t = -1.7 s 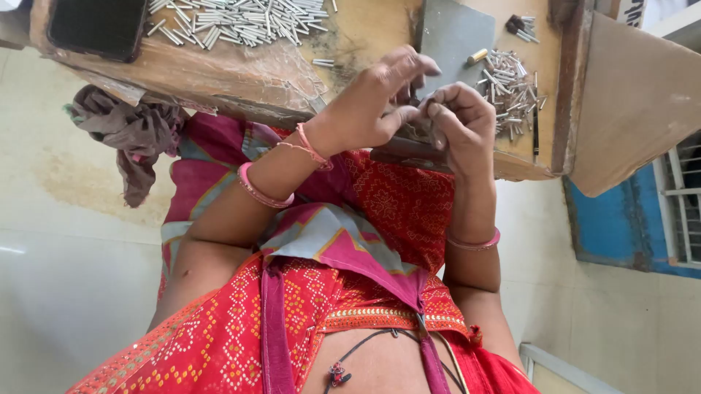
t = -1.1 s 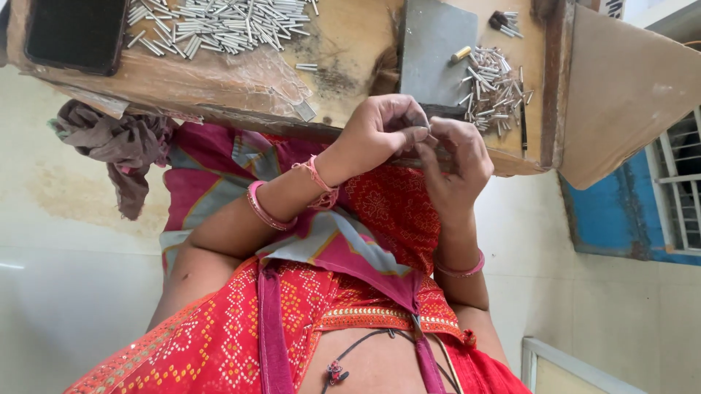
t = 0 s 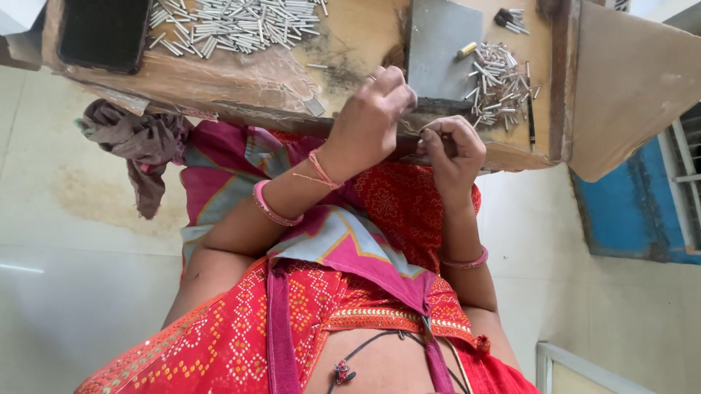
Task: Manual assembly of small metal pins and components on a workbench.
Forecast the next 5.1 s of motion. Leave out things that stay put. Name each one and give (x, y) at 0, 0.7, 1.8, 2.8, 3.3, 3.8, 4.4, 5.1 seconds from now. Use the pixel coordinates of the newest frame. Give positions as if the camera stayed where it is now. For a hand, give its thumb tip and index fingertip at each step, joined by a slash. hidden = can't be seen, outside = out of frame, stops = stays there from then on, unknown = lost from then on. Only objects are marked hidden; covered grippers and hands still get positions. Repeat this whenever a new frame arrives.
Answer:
small silver metal tube: hidden hidden (449, 159) (453, 170) (458, 168) (459, 170) (457, 172) (457, 177)
left hand: (394, 108)/(408, 98) (431, 159)/(445, 139) (436, 163)/(425, 156) (439, 171)/(434, 166) (442, 168)/(432, 172) (444, 169)/(432, 167) (447, 173)/(431, 173) (445, 179)/(430, 171)
right hand: (430, 130)/(432, 129) (449, 148)/(443, 144) (457, 161)/(457, 159) (452, 174)/(454, 168) (453, 175)/(458, 168) (458, 174)/(467, 161) (449, 177)/(458, 171) (448, 180)/(460, 174)

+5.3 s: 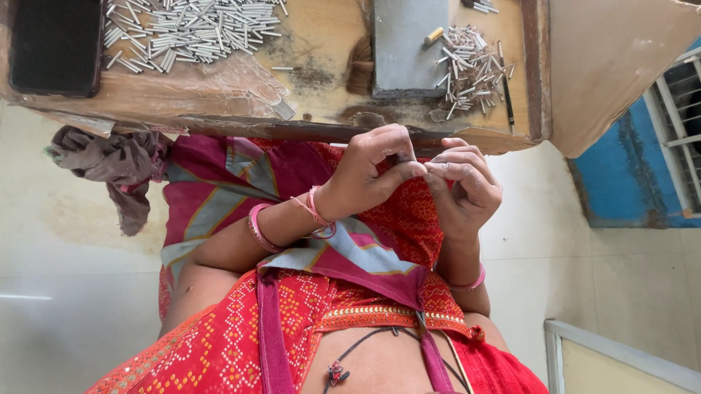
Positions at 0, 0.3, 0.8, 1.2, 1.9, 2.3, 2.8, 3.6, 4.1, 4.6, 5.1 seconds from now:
small silver metal tube: (424, 166) (424, 168) (426, 177) (422, 175) (406, 174) hidden hidden hidden hidden hidden hidden
tuft of brown bristles: hidden hidden hidden hidden hidden hidden hidden (378, 63) (407, 104) (401, 109) (369, 90)
left hand: (421, 169)/(403, 163) (418, 169)/(402, 162) (420, 180)/(402, 174) (421, 180)/(403, 171) (406, 183)/(395, 171) (372, 60)/(370, 46) (346, 8)/(364, 12) (364, 69)/(364, 51) (389, 99)/(390, 91) (389, 107)/(391, 98) (357, 86)/(352, 84)
right hand: (420, 170)/(431, 167) (424, 169)/(432, 165) (423, 177)/(435, 173) (423, 176)/(431, 172) (410, 182)/(411, 174) (476, 66)/(479, 58) (375, 66)/(373, 51) (395, 62)/(395, 60) (398, 128)/(397, 119) (409, 107)/(413, 105) (373, 104)/(374, 80)

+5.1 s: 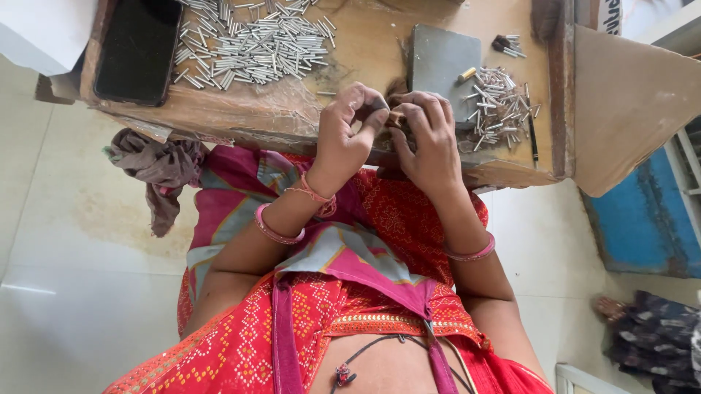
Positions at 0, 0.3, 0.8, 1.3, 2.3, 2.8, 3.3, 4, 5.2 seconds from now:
small silver metal tube: (328, 93) (328, 93) (375, 115) (426, 137) (443, 160) (444, 159) (443, 160) (446, 165) (451, 187)
tuft of brown bristles: (394, 116) (395, 126) (395, 143) (411, 148) (443, 160) (446, 160) (449, 161) hidden hidden
left hand: (383, 112)/(379, 110) (398, 131)/(399, 134) (325, 89)/(334, 77) (418, 142)/(422, 129) (430, 161)/(423, 155) (430, 161)/(420, 153) (427, 160)/(419, 155) (439, 166)/(425, 163) (440, 190)/(430, 184)
right hand: (396, 129)/(399, 108) (402, 137)/(405, 126) (406, 142)/(407, 139) (440, 138)/(436, 136) (455, 164)/(455, 159) (444, 159)/(447, 158) (443, 163)/(462, 133) (442, 167)/(450, 157) (445, 189)/(456, 185)

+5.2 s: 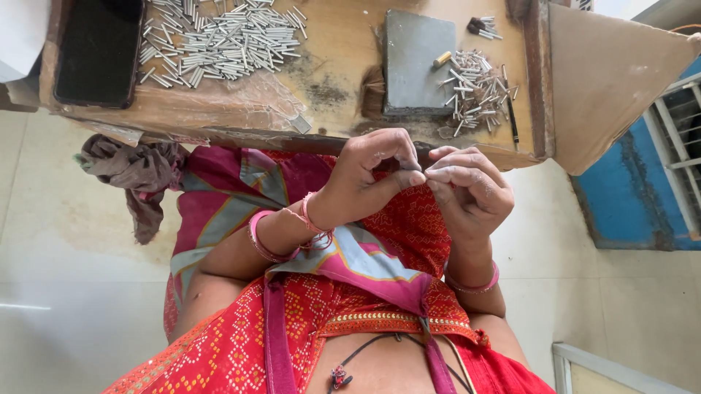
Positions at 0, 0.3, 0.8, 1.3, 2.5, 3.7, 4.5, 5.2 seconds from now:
small silver metal tube: (424, 173) (427, 181) (422, 143) hidden hidden hidden hidden hidden
tuft of brown bristles: hidden hidden hidden hidden (379, 83) (407, 158) (420, 131) (409, 137)
left hand: (420, 179)/(409, 173) (424, 184)/(407, 185) (421, 153)/(409, 144) (383, 71)/(380, 53) (363, 90)/(365, 71) (400, 157)/(397, 152) (390, 123)/(395, 110) (275, 40)/(290, 16)
right hand: (425, 177)/(436, 172) (427, 187)/(437, 179) (424, 145)/(428, 142) (436, 100)/(440, 95) (398, 82)/(397, 80) (414, 153)/(418, 146) (422, 129)/(422, 132) (413, 130)/(415, 132)

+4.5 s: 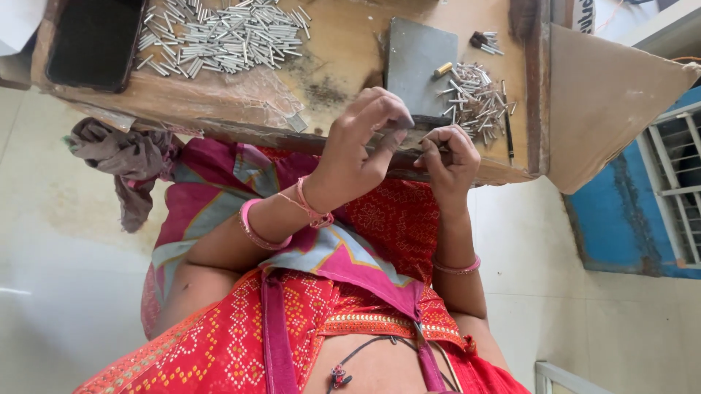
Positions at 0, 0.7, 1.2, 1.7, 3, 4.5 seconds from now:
small silver metal tube: hidden hidden hidden (411, 139) (420, 167) (417, 169)
left hand: (398, 133)/(404, 121) (286, 44)/(302, 23) (316, 62)/(326, 54) (404, 144)/(409, 133) (414, 169)/(402, 162) (411, 172)/(401, 165)
right hand: (426, 141)/(426, 143) (417, 141)/(419, 143) (420, 138)/(424, 140) (424, 141)/(418, 142) (429, 169)/(429, 166) (423, 174)/(427, 167)

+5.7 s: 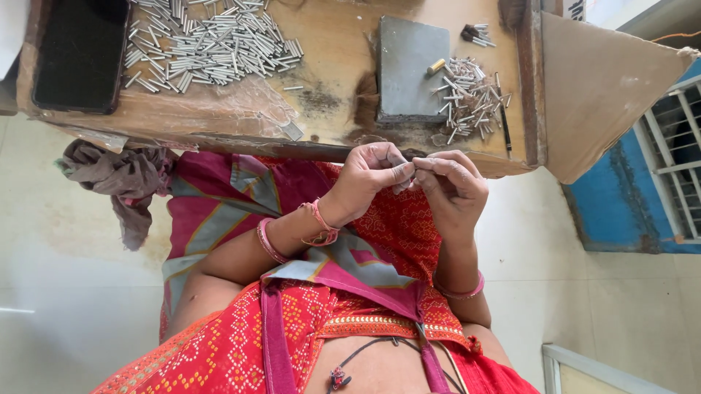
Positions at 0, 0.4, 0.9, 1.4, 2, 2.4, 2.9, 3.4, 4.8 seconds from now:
left hand: (409, 166)/(402, 172) (406, 157)/(394, 173) (412, 160)/(400, 173) (413, 158)/(403, 170) (413, 161)/(401, 169) (417, 164)/(404, 170) (419, 166)/(407, 173) (419, 170)/(410, 174) (426, 172)/(413, 178)

